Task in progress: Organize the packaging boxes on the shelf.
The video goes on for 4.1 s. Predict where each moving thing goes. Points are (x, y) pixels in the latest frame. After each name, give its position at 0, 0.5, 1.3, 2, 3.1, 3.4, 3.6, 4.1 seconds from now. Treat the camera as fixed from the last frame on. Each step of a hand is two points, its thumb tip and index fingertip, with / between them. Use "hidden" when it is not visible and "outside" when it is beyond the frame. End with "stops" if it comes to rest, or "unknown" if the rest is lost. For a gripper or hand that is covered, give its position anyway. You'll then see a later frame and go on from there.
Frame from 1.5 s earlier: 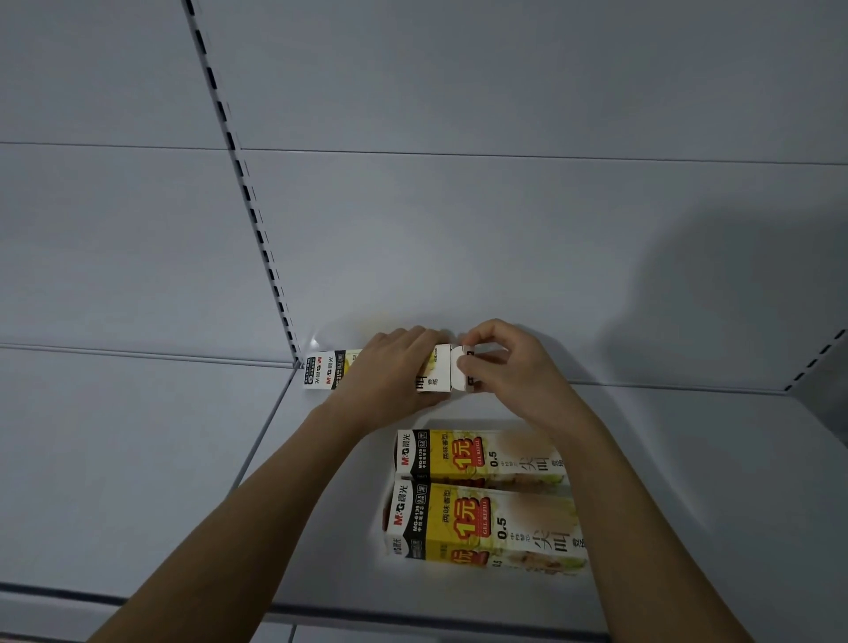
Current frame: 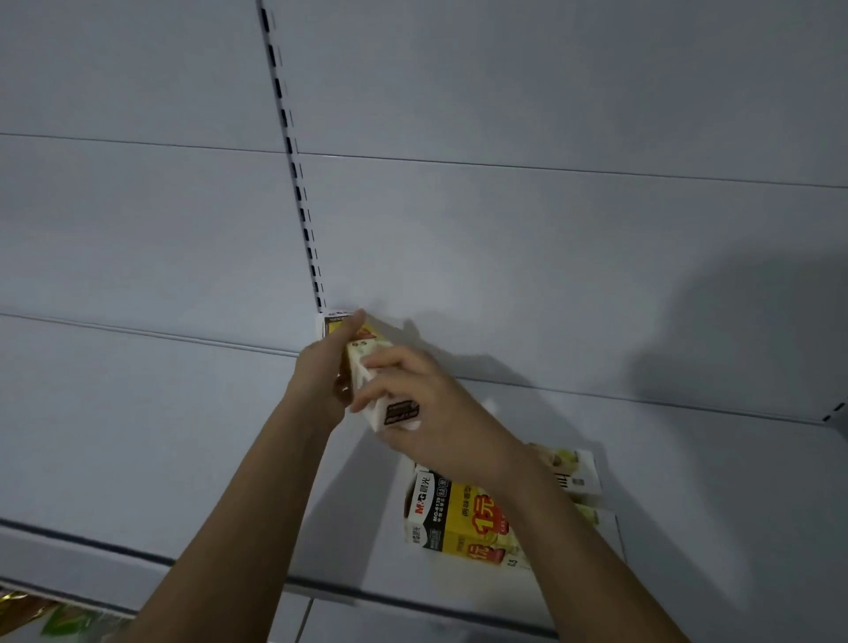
yellow and white M&G pen box: (368, 371) (336, 389) (333, 381) (340, 372) (384, 378) (382, 380) (375, 378) (349, 322)
left hand: (369, 314)/(376, 336) (335, 369)/(357, 305) (359, 347)/(330, 289) (338, 321)/(335, 318) (460, 360)/(406, 273) (441, 338)/(418, 287) (418, 328)/(401, 300) (282, 260)/(282, 285)
right hand: (379, 427)/(354, 406) (355, 302)/(343, 275) (353, 280)/(334, 262) (343, 303)/(325, 284) (418, 313)/(420, 295) (417, 324)/(409, 310) (394, 329)/(392, 294) (371, 372)/(397, 306)

